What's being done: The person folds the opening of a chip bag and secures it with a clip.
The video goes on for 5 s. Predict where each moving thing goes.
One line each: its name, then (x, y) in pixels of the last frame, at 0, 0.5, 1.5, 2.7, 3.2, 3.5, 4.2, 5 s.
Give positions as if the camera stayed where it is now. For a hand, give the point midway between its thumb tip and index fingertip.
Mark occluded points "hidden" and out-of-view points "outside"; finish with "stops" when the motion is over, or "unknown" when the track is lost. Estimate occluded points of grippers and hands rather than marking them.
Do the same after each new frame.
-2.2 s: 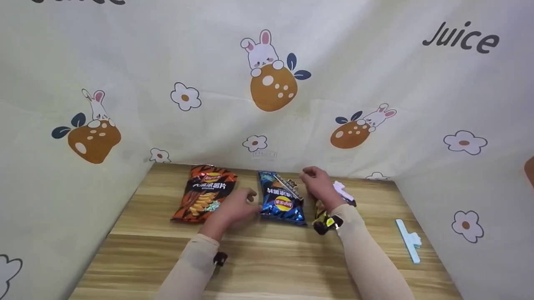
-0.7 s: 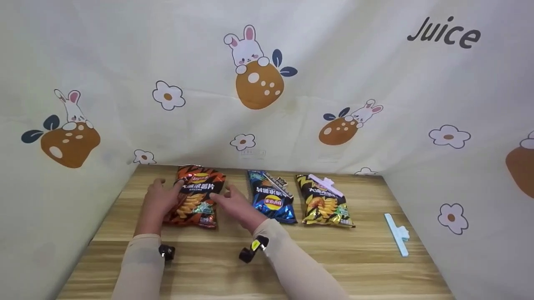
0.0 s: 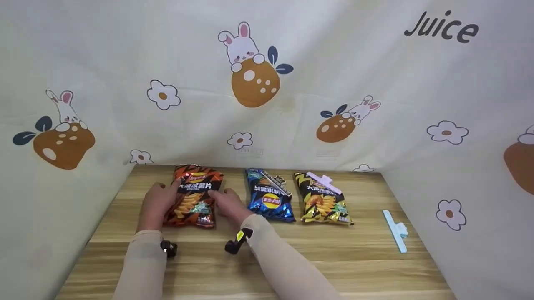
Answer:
red-orange and black chip bag: (194, 196) (193, 196) (198, 199) (242, 196) (263, 204) (274, 206) (274, 212) (272, 217)
left hand: (166, 185) (172, 189) (190, 190) (228, 193) (249, 201) (260, 202) (263, 211) (261, 218)
right hand: (214, 193) (206, 196) (201, 195) (246, 197) (267, 205) (277, 207) (276, 214) (278, 219)

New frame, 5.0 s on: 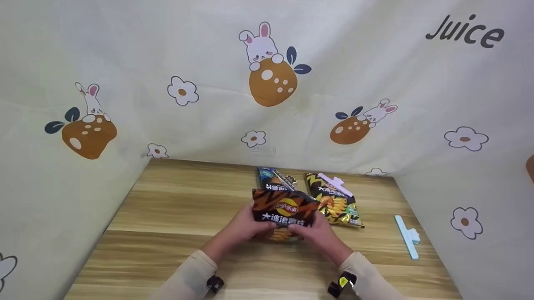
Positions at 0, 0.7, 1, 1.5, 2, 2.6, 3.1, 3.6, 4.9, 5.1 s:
red-orange and black chip bag: (284, 215) (284, 216) (283, 216) (283, 216) (282, 217) (282, 218) (281, 218) (282, 219) (280, 225) (281, 226)
left hand: (272, 216) (271, 216) (271, 215) (270, 212) (269, 193) (285, 196) (282, 200) (282, 199) (282, 202) (286, 203)
right hand: (289, 218) (305, 210) (306, 212) (307, 214) (307, 214) (307, 214) (308, 213) (309, 209) (303, 214) (303, 214)

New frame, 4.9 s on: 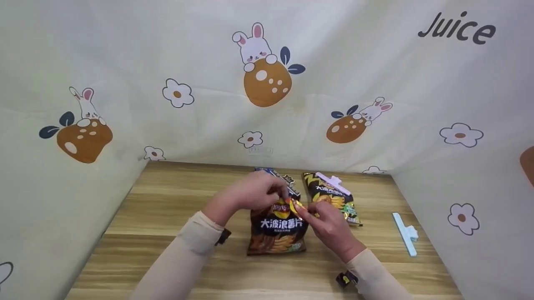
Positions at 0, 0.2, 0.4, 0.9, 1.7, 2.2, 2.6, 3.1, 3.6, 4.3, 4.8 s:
right hand: (300, 213) (301, 214) (297, 216) (292, 210) (297, 216) (299, 216) (300, 216) (329, 206) (401, 217) (403, 231) (404, 231)

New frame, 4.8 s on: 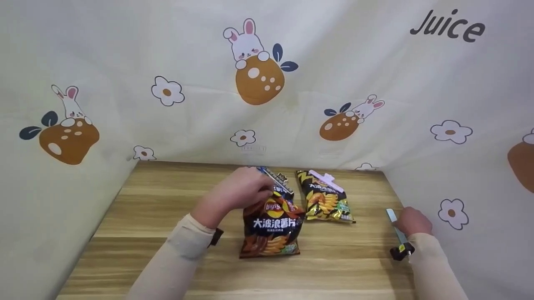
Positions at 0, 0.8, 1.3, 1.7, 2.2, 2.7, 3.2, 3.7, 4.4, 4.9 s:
light blue bag clip: (396, 227) (388, 226) (377, 211) (361, 206) (321, 199) (297, 210) (295, 209) (295, 208) (296, 207) (292, 204)
right hand: (396, 227) (385, 222) (375, 209) (358, 205) (322, 201) (297, 209) (294, 210) (294, 207) (296, 206) (292, 202)

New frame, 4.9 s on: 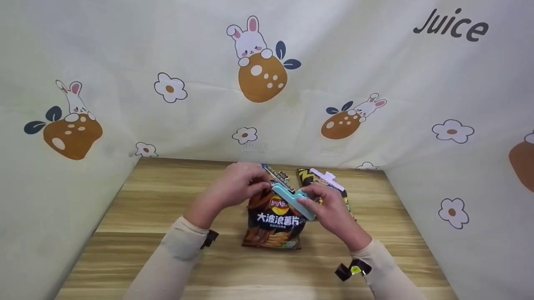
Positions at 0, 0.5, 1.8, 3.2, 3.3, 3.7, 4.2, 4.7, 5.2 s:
red-orange and black chip bag: (275, 219) (275, 219) (275, 221) (277, 221) (278, 211) (274, 203) (261, 193) (240, 181) (227, 171)
light blue bag clip: (294, 200) (292, 199) (292, 201) (288, 195) (288, 194) (293, 186) (290, 181) (275, 170) (257, 158)
left hand: (265, 189) (265, 188) (265, 188) (261, 233) (262, 233) (260, 225) (255, 222) (243, 210) (226, 197)
right hand: (294, 200) (290, 197) (290, 199) (289, 199) (289, 198) (294, 186) (291, 179) (278, 170) (261, 159)

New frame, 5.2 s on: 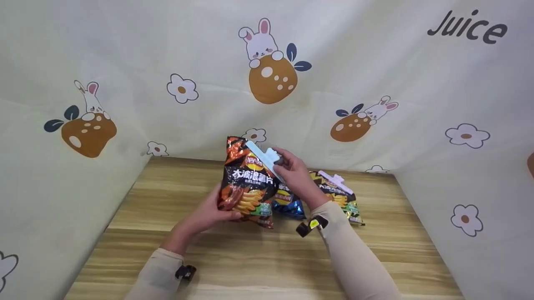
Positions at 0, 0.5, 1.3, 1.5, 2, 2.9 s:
red-orange and black chip bag: (236, 172) (237, 171) (223, 166) (221, 165) (217, 169) (219, 188)
light blue bag clip: (265, 159) (253, 149) (237, 145) (235, 144) (232, 149) (230, 168)
left hand: (234, 197) (220, 187) (204, 181) (202, 180) (200, 183) (203, 197)
right hand: (269, 160) (261, 156) (244, 152) (244, 152) (240, 156) (234, 177)

